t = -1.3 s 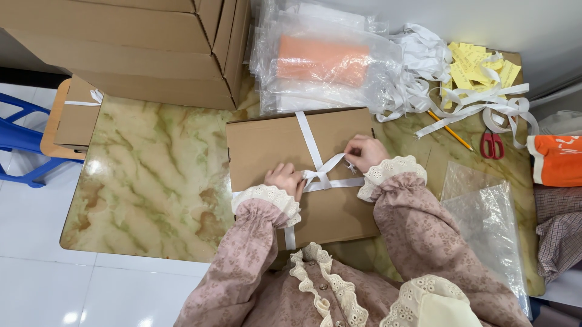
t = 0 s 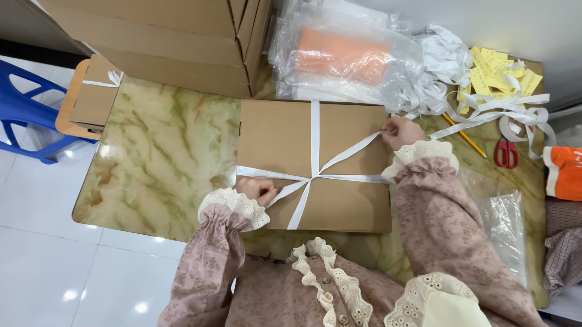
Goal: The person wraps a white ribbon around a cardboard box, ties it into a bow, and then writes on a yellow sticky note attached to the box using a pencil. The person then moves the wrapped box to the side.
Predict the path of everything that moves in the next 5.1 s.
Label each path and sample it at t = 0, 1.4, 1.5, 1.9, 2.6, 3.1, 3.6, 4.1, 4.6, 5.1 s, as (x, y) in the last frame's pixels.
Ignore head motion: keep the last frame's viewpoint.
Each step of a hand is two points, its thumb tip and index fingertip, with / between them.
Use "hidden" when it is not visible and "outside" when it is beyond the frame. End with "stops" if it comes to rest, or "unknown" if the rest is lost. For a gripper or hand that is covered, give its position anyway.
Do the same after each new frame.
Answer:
left hand: (276, 193)/(268, 199) (290, 155)/(289, 168) (289, 150)/(288, 161) (287, 178)/(299, 148) (303, 170)/(309, 166) (313, 181)/(309, 171) (318, 169)/(314, 179) (319, 170)/(316, 184) (317, 167)/(320, 181) (313, 165)/(320, 178)
right hand: (384, 137)/(385, 128) (306, 178)/(309, 173) (307, 175)/(310, 173) (311, 174)/(312, 172) (313, 170)/(313, 168) (314, 168)/(314, 167) (334, 165)/(333, 154) (334, 164)/(339, 162) (321, 160)/(322, 160) (329, 159)/(326, 171)

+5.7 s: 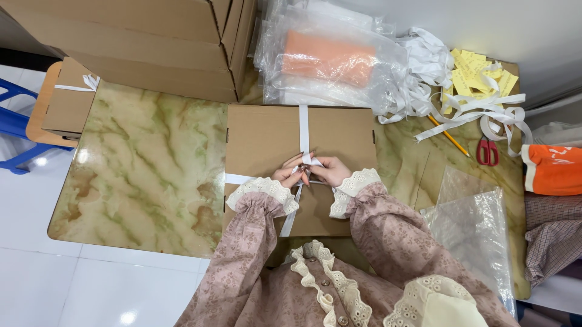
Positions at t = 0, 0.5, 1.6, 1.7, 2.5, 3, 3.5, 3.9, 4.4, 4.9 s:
white ribbon: (305, 167) (304, 169) (306, 170) (306, 171) (305, 175) stops
left hand: (303, 168)/(310, 181) (301, 167)/(308, 180) (308, 165)/(319, 166) (308, 169)/(315, 163) (302, 173)/(298, 176) (302, 178)/(301, 179) (308, 187)/(301, 183) (304, 179)/(303, 176) (304, 182)/(305, 183) (301, 182)/(301, 182)
right hand: (306, 166)/(311, 173) (310, 166)/(311, 174) (308, 175)/(307, 180) (307, 174)/(308, 181) (306, 179)/(309, 167) (308, 176)/(306, 175) (310, 171)/(309, 170) (308, 173)/(306, 174) (307, 173)/(305, 175) (305, 169)/(299, 163)

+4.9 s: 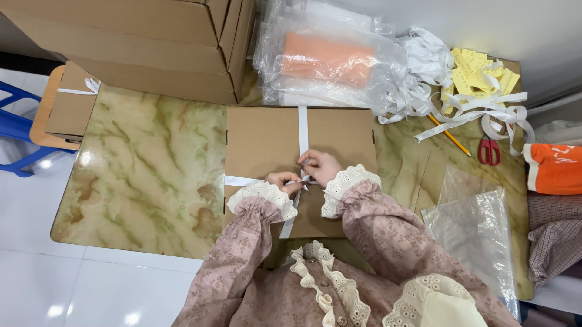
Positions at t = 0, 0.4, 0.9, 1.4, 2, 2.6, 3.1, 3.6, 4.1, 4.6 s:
flat brown cardboard box: (301, 171) (301, 171) (301, 171) (301, 171) (301, 171) (300, 171) (303, 174) (331, 184) (340, 179) (332, 184)
white ribbon: (304, 180) (303, 179) (302, 181) (303, 184) (302, 183) (300, 184) (301, 190) (335, 201) (356, 189) (536, 75)
left hand: (301, 183)/(300, 182) (301, 179)/(299, 188) (297, 171)/(299, 183) (282, 174)/(281, 183) (251, 167)/(251, 161) (245, 184)/(224, 179) (245, 183)/(226, 177) (276, 189)/(257, 177) (287, 183)/(265, 163) (358, 129)/(349, 108)
right hand: (305, 169)/(299, 164) (310, 173)/(316, 167) (308, 185)/(312, 187) (323, 185)/(328, 186) (348, 161)/(351, 153) (353, 180)/(372, 169) (353, 187)/(371, 181) (382, 198)/(403, 197) (401, 192)/(416, 191) (452, 146)/(455, 142)

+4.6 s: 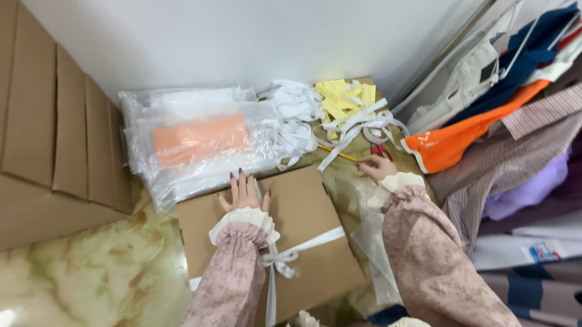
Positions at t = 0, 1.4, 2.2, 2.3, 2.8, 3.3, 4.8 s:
yellow sticky note: hidden (353, 50) (353, 50) (353, 50) (348, 49) (373, 35) (297, 313)
left hand: (267, 193)/(251, 178) (279, 181)/(265, 169) (280, 179)/(267, 168) (280, 180)/(267, 168) (279, 180)/(266, 169) (278, 183)/(264, 172) (273, 239)/(270, 236)
right hand: (356, 169)/(358, 163) (363, 106)/(367, 104) (355, 97)/(358, 101) (354, 97)/(358, 101) (358, 95)/(359, 99) (372, 99)/(374, 104) (292, 226)/(293, 232)

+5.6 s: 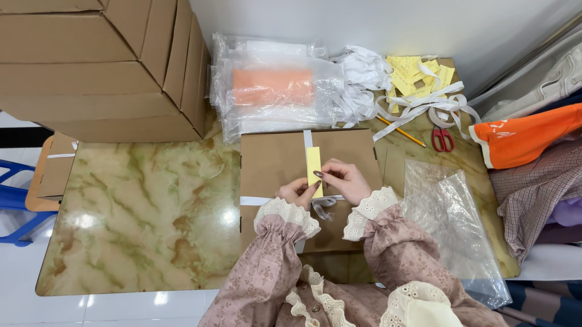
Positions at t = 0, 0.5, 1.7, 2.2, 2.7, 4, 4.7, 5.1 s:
yellow sticky note: (314, 171) (321, 172) (315, 155) (315, 156) (353, 165) (338, 161) stops
yellow pencil: (401, 131) (401, 131) (401, 131) (401, 131) (401, 131) (397, 138) (432, 145) (374, 145)
left hand: (319, 184)/(315, 181) (321, 185)/(320, 185) (321, 165)/(321, 187) (331, 165)/(329, 186) (327, 178)/(327, 157) (335, 189)/(335, 167) (332, 193)/(333, 172) (332, 194)/(334, 172)
right hand: (319, 174)/(318, 178) (315, 168)/(315, 164) (330, 174)/(328, 180) (332, 170)/(330, 174) (371, 166)/(374, 167) (403, 154)/(407, 156) (422, 160)/(424, 160) (348, 143)/(346, 150)

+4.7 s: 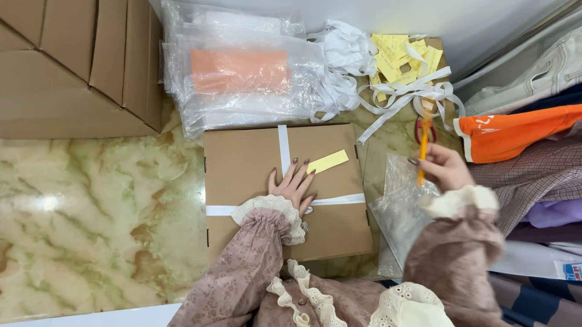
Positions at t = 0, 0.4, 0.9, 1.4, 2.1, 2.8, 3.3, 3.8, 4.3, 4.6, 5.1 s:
yellow pencil: (424, 150) (360, 147) (359, 156) (352, 159) stops
right hand: (411, 164)/(413, 163) (332, 141)/(329, 149) (318, 144)/(317, 152) (315, 145)/(314, 159) (311, 151)/(319, 165) stops

